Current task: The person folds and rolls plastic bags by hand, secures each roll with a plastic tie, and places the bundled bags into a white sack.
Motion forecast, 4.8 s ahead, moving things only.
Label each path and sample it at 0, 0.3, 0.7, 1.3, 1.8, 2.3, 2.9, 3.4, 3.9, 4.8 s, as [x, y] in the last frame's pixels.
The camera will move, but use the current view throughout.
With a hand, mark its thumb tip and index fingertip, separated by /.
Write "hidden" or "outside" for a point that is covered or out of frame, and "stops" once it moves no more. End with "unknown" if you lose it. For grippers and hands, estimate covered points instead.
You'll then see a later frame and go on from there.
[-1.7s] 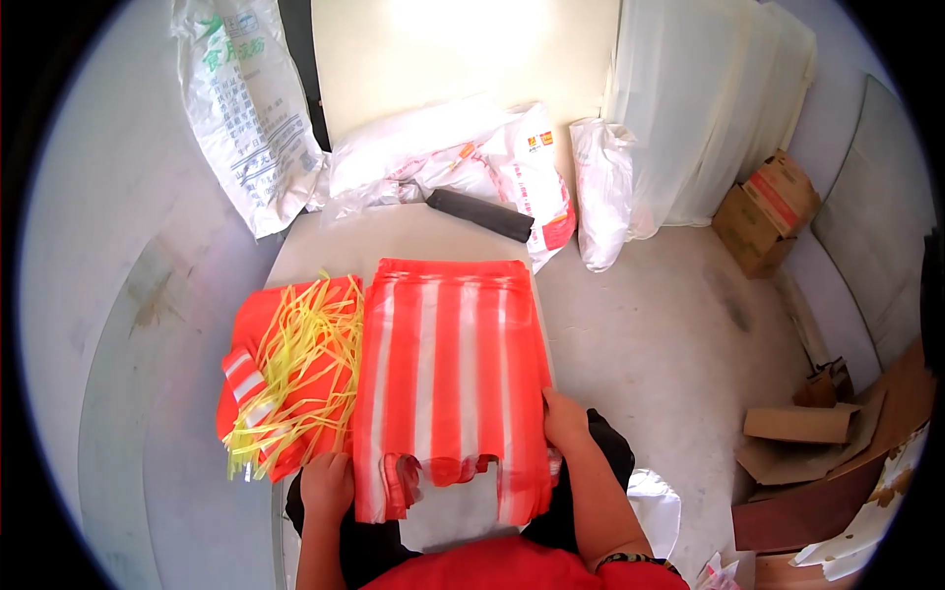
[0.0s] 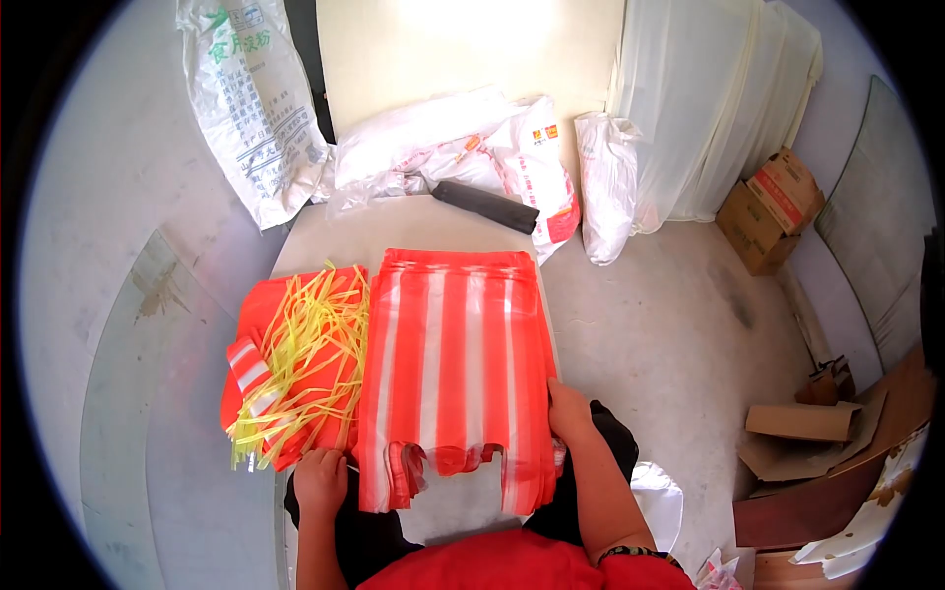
right hand: [545, 393]/[548, 391] [545, 394]/[548, 391] [544, 394]/[547, 392] [544, 396]/[547, 391] [542, 396]/[546, 390] [546, 397]/[549, 392] [551, 395]/[549, 388] [528, 420]/[525, 415] [454, 466]/[434, 447] [454, 443]/[457, 437]

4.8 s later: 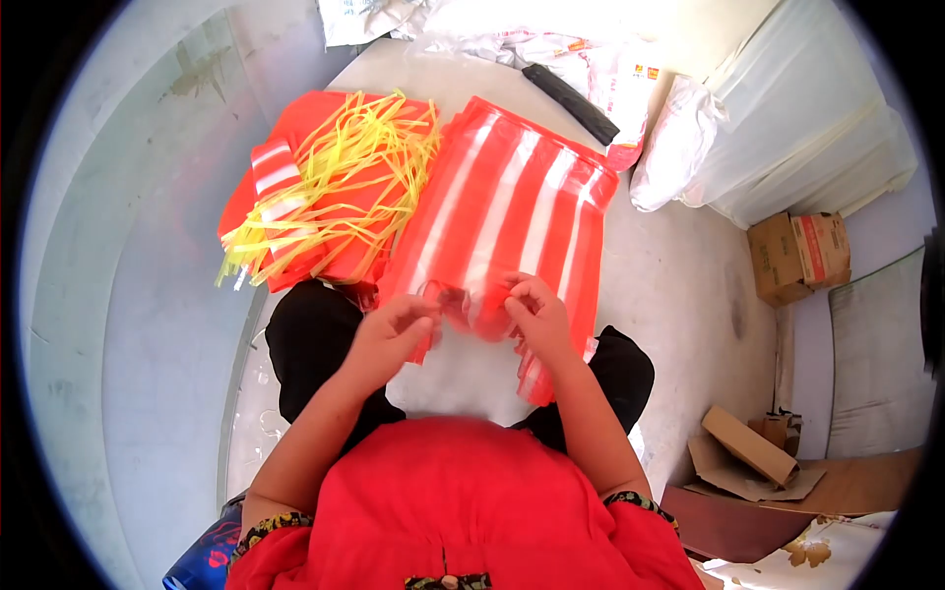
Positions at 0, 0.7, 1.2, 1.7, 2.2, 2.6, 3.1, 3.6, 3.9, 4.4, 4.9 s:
left hand: [427, 322]/[436, 307] [461, 297]/[479, 287] [380, 233]/[395, 223] [412, 232]/[404, 217] [383, 320]/[374, 281] [379, 319]/[389, 297] [379, 290]/[393, 258] [432, 251]/[438, 239] [448, 276]/[463, 261] [455, 319]/[489, 290] [466, 305]/[487, 289]
right hand: [505, 304]/[508, 299] [489, 308]/[488, 276] [513, 269]/[500, 281] [513, 272]/[501, 279] [455, 339]/[452, 306] [396, 355]/[385, 335] [426, 303]/[428, 274] [498, 277]/[500, 259] [499, 282]/[500, 268] [506, 316]/[503, 297] [514, 302]/[511, 295]

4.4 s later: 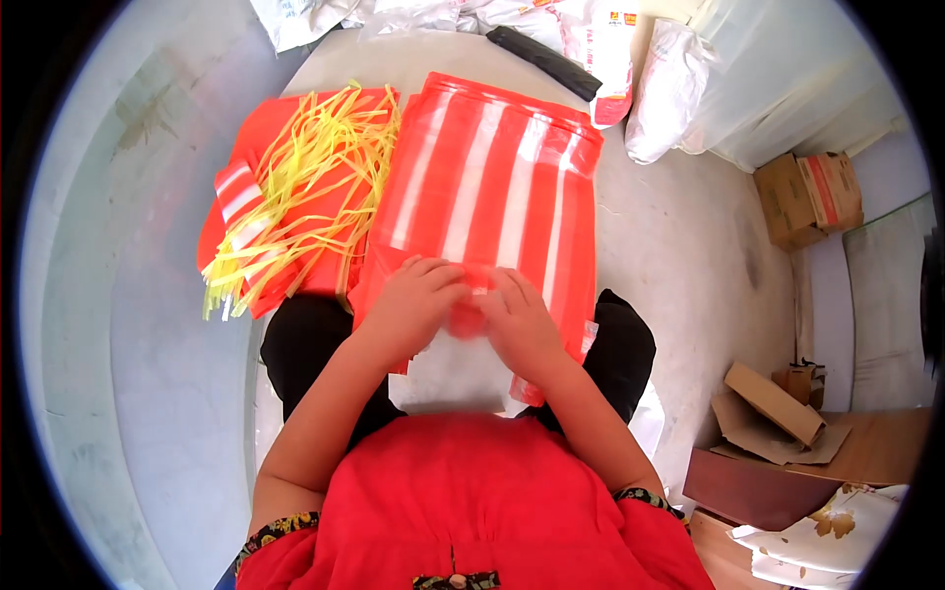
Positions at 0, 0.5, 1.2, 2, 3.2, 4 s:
red and white striped plastic bag: [484, 196] [490, 199] [504, 205] [510, 207] [503, 216] [487, 201]
left hand: [435, 323]/[465, 288] [442, 307]/[463, 286] [450, 282]/[464, 278] [449, 269]/[460, 274] [441, 318]/[475, 298] [440, 324]/[468, 302]
right hand: [489, 314]/[480, 294] [492, 299]/[489, 291] [587, 284]/[585, 266] [586, 279]/[586, 258] [565, 365]/[550, 351] [519, 292]/[495, 270]

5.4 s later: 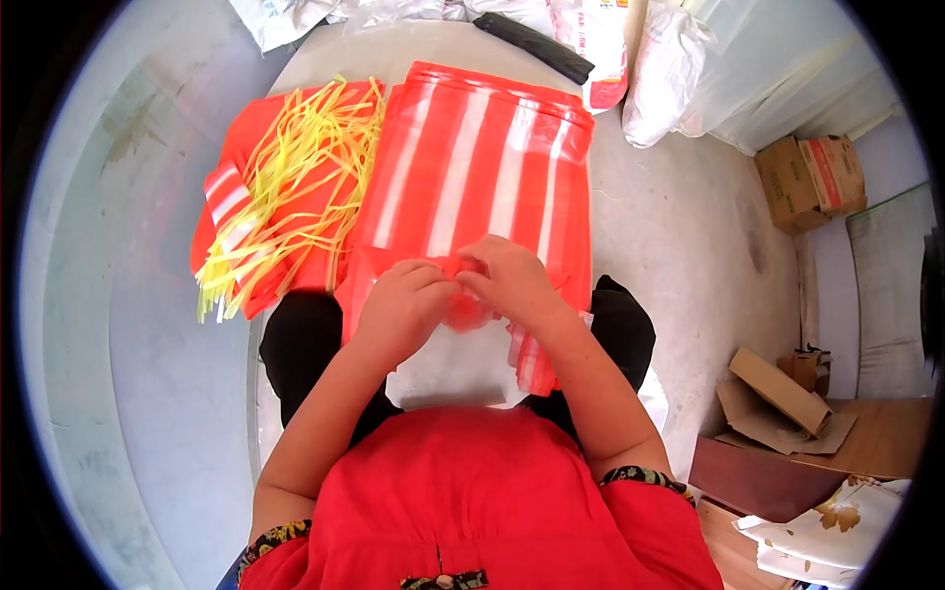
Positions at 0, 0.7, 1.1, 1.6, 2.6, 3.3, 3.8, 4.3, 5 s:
red and white striped plastic bag: [474, 184] [476, 185] [478, 184] [478, 177] [471, 203] [488, 204] [488, 212] [489, 258] [489, 253]
left hand: [446, 303]/[455, 290] [442, 273]/[446, 263] [431, 288]/[450, 261] [424, 274]/[437, 248] [393, 240]/[378, 239] [376, 281]/[388, 247] [363, 273]/[373, 255] [382, 239]/[378, 238] [426, 269]/[425, 221]
right hand: [465, 274]/[464, 260] [475, 308]/[467, 290] [483, 302]/[472, 273] [489, 283]/[478, 259] [514, 248]/[526, 245] [571, 300]/[559, 270] [583, 291]/[573, 271] [589, 261]/[586, 249] [548, 292]/[559, 245]

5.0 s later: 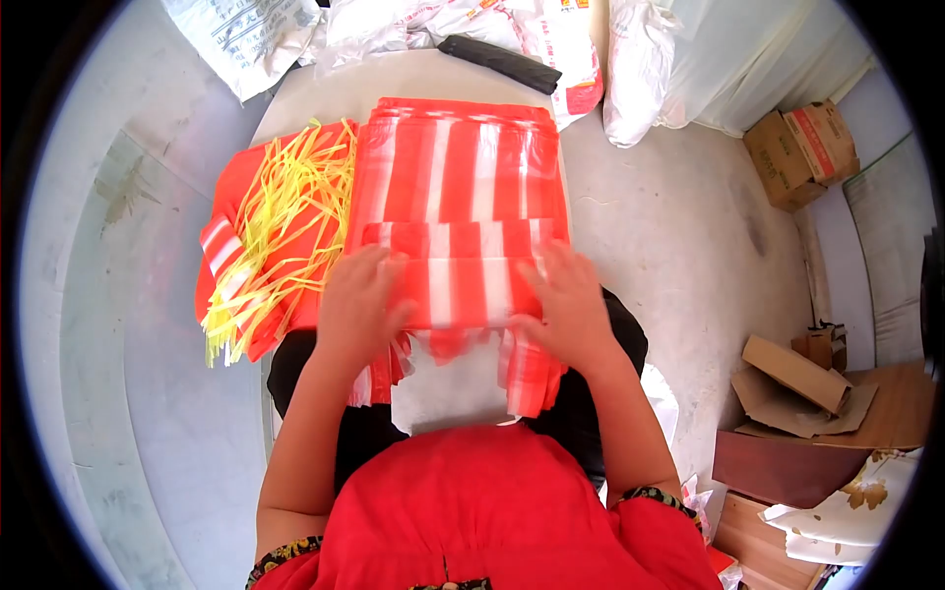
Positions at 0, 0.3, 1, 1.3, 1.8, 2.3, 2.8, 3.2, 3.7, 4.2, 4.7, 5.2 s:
red and white striped plastic bag: [459, 280] [457, 281] [453, 283] [452, 260] [455, 255] [450, 250] [438, 295] [441, 293] [439, 301] [453, 307] [468, 311] [455, 308]
left hand: [403, 303]/[395, 257] [400, 325]/[417, 277] [369, 324]/[386, 282] [394, 282]/[400, 231] [391, 272]/[407, 243] [410, 336]/[419, 320] [434, 371]/[433, 346] [436, 378]/[436, 355] [440, 382]/[450, 355] [392, 364]/[396, 374] [323, 299]/[325, 286] [372, 298]/[387, 293]
right hand: [522, 311]/[527, 264] [499, 323]/[490, 272] [538, 317]/[522, 289] [509, 274]/[503, 226] [520, 258]/[506, 238] [511, 262]/[506, 226] [431, 320]/[420, 278] [429, 240]/[430, 200] [453, 297]/[482, 236] [442, 301]/[477, 231] [459, 303]/[489, 240] [459, 283]/[476, 247]

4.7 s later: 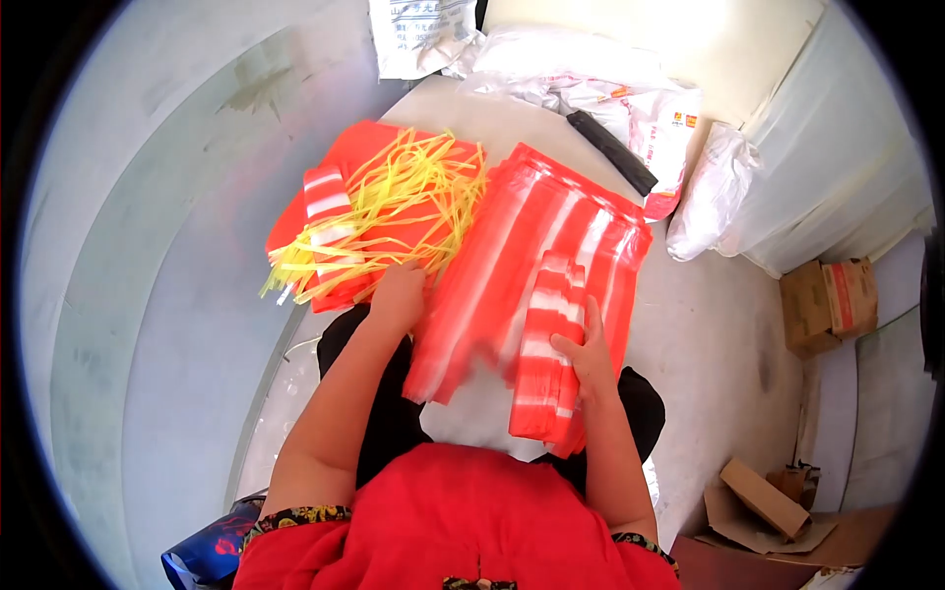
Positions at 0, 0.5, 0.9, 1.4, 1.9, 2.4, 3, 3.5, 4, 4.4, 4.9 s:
red and white striped plastic bag: [549, 347] [542, 340] [566, 341] [593, 346] [605, 340] [609, 338] [605, 343] [611, 347] stops
yellow plastic tie: hidden [485, 276] [543, 287] [570, 300] [576, 292] [628, 347] [652, 339] [591, 303] [591, 311] [585, 306] [600, 315]
left hand: [420, 287]/[424, 277] [490, 303]/[497, 306] [535, 333]/[547, 344] [601, 338]/[596, 314] [618, 334]/[613, 310] [613, 342]/[609, 314] [597, 346]/[589, 311] [591, 347]/[598, 306] [583, 351]/[605, 330] [590, 318]/[593, 311] [601, 321]/[602, 317]
right hand: [552, 336]/[583, 298] [562, 320]/[571, 298] [583, 327]/[604, 303] [605, 330]/[625, 308] [640, 350]/[623, 334] [636, 347]/[633, 333] [673, 333]/[654, 337] [606, 321]/[601, 302] [597, 324]/[594, 316] [602, 322]/[600, 314] [614, 328]/[615, 316]

